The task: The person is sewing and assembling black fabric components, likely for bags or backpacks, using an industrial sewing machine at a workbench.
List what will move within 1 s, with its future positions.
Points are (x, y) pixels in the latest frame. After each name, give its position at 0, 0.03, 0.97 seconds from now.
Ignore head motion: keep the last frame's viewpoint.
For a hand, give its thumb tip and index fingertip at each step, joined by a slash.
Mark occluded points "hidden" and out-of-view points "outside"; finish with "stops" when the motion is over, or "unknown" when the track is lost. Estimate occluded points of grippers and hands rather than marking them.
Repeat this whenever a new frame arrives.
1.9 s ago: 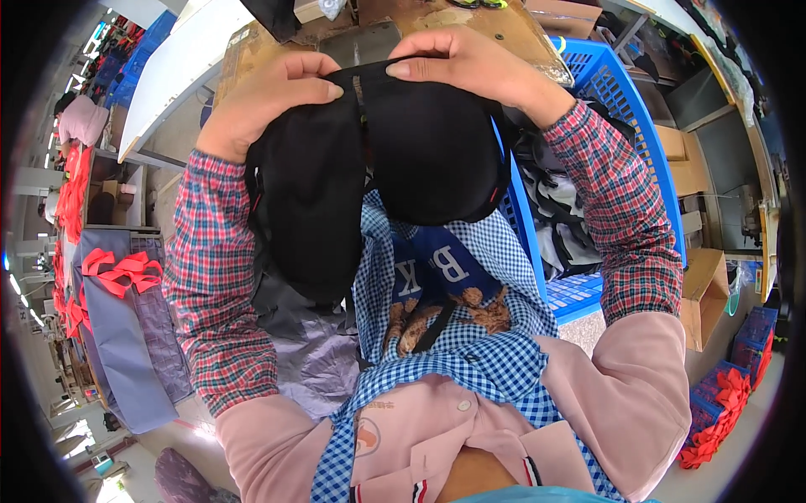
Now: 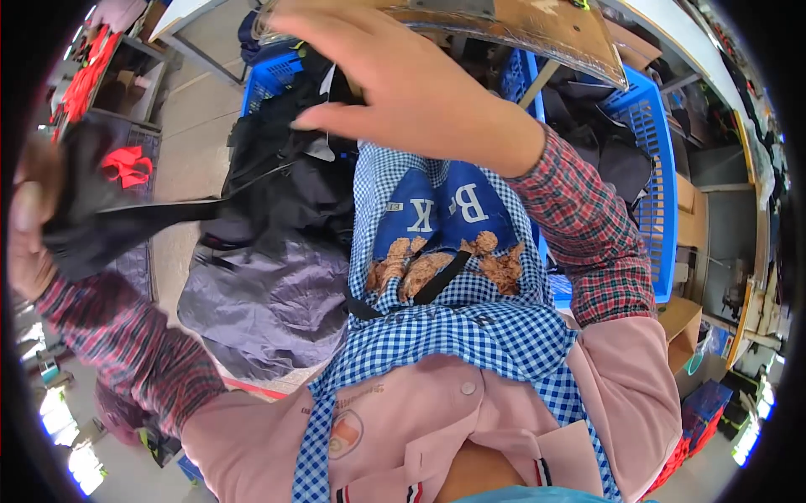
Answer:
black fabric bag panel: (94, 207) (118, 204) (743, 238)
right hand: (323, 111)/(299, 24) (284, 119)/(243, 15) unknown

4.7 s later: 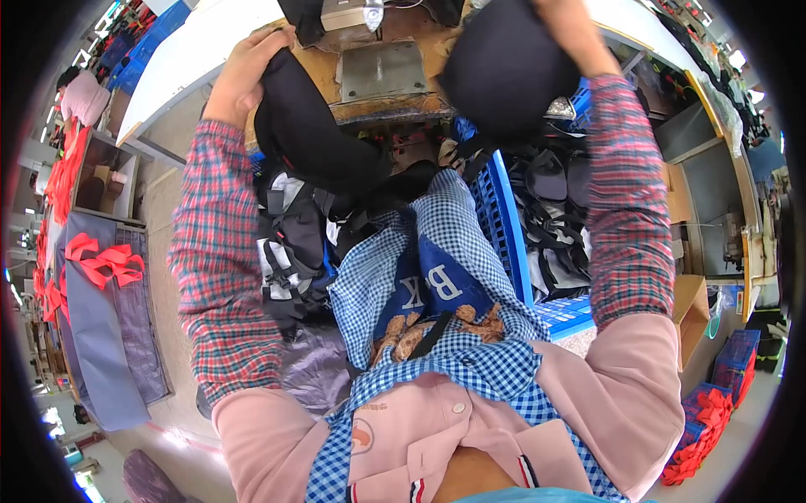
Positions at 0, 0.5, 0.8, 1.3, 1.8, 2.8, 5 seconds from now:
black fabric bag panel: (305, 126) (524, 117) (667, 111) (627, 233) (478, 248) (519, 251) hidden
black fabric bag panel: hidden hidden (415, 284) (364, 290) (350, 318) (339, 264) (140, 322)
left hand: (287, 35)/(297, 33) (430, 75)/(450, 48) (537, 275)/(520, 233) (486, 255)/(484, 228) (413, 204)/(420, 200) (404, 189)/(393, 189) (57, 284)/(66, 268)
right hand: outside (573, 50)/(548, 17) (743, 122)/(723, 76) (685, 183)/(650, 180) (448, 205)/(417, 195) (453, 184)/(445, 156) (531, 273)/(548, 263)

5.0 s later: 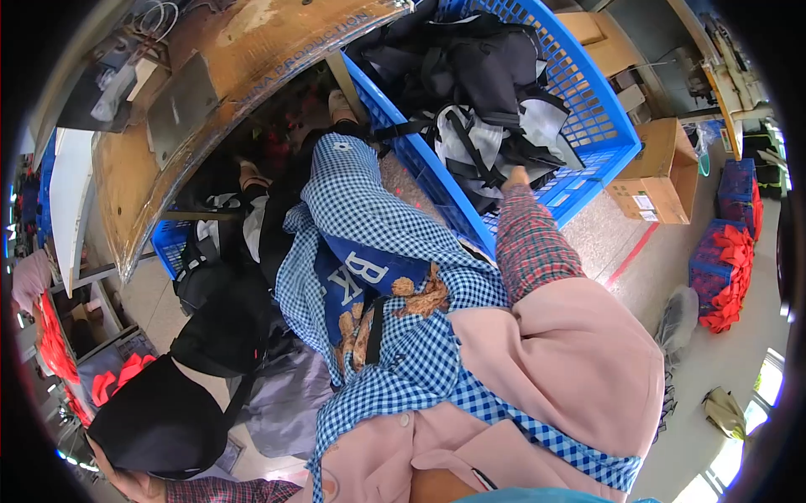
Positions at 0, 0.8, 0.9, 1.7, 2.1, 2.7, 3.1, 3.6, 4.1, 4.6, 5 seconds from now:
black fabric bag panel: (157, 421) (176, 401) (191, 391) (560, 12) (419, 140) (359, 229) (284, 151) (289, 106) (285, 96) outside hidden
black fabric bag panel: (227, 327) (235, 302) (219, 307) (276, 421) (285, 359) (270, 322) (200, 247) (192, 191) (190, 177) (135, 245) (158, 354)
left hand: (93, 441)/(90, 423) (148, 443)/(98, 401) (147, 403)/(102, 354) (298, 402)/(255, 302) (335, 260)/(322, 237) (283, 252)/(266, 233) (188, 165)/(190, 152) (170, 106)/(178, 90) (170, 94)/(177, 77) (84, 196)/(90, 180) (68, 389)/(37, 291)
right hand: (495, 181)/(511, 164) (367, 118)/(367, 103) (298, 233)/(276, 194) unknown

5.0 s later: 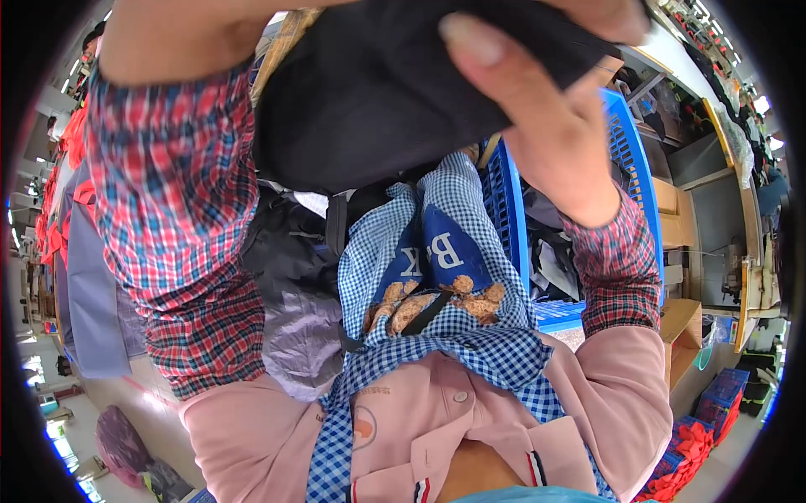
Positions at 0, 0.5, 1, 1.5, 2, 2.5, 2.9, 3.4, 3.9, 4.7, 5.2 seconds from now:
black fabric bag panel: (397, 94) (673, 143) (623, 147) (599, 168) (568, 175) (583, 252) (495, 211) (498, 156) (495, 115) (510, 85) (634, 127)
black fabric bag panel: hidden hidden (528, 207) (511, 202) (495, 196) (479, 191) (415, 233) (373, 141) (356, 101) (366, 84) (276, 93)
left hand: (572, 31)/(568, 17) (538, 194)/(559, 149) (552, 170)/(562, 149) (532, 205)/(543, 192) (516, 268)/(508, 250) (488, 256)/(486, 233) (473, 216)/(448, 192) (410, 119)/(408, 103) (402, 51)/(394, 34) (407, 24)/(406, 18) (293, 36)/(301, 22)
right hand: (494, 88)/(473, 37) (762, 177)/(759, 149) (696, 168)/(673, 139) (553, 199)/(592, 161) (536, 198)/(531, 174) (541, 241)/(548, 225) (488, 207)/(488, 194) (491, 85)/(504, 89) (481, 29)/(494, 36) (490, 2)/(506, 14) (651, 48)/(660, 43)

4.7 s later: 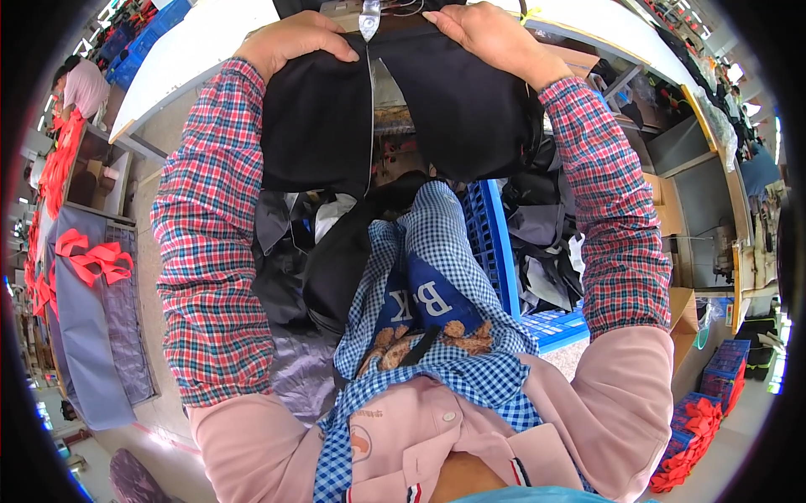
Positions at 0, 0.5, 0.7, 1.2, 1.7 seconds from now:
black fabric bag panel: (463, 107) (598, 130) hidden hidden hidden
black fabric bag panel: (315, 126) (222, 161) (298, 253) (352, 232) (610, 167)
black fabric bag panel: (338, 274) (338, 274) (338, 274) (327, 328) (339, 304)
left hand: (349, 56)/(348, 47) (228, 96)/(236, 78) (403, 209)/(425, 194) (346, 328)/(329, 302) (418, 275)/(411, 199)
right hand: (435, 20)/(453, 29) (611, 44)/(620, 36) (369, 258)/(351, 181) (378, 193)/(351, 198) (735, 220)/(731, 176)

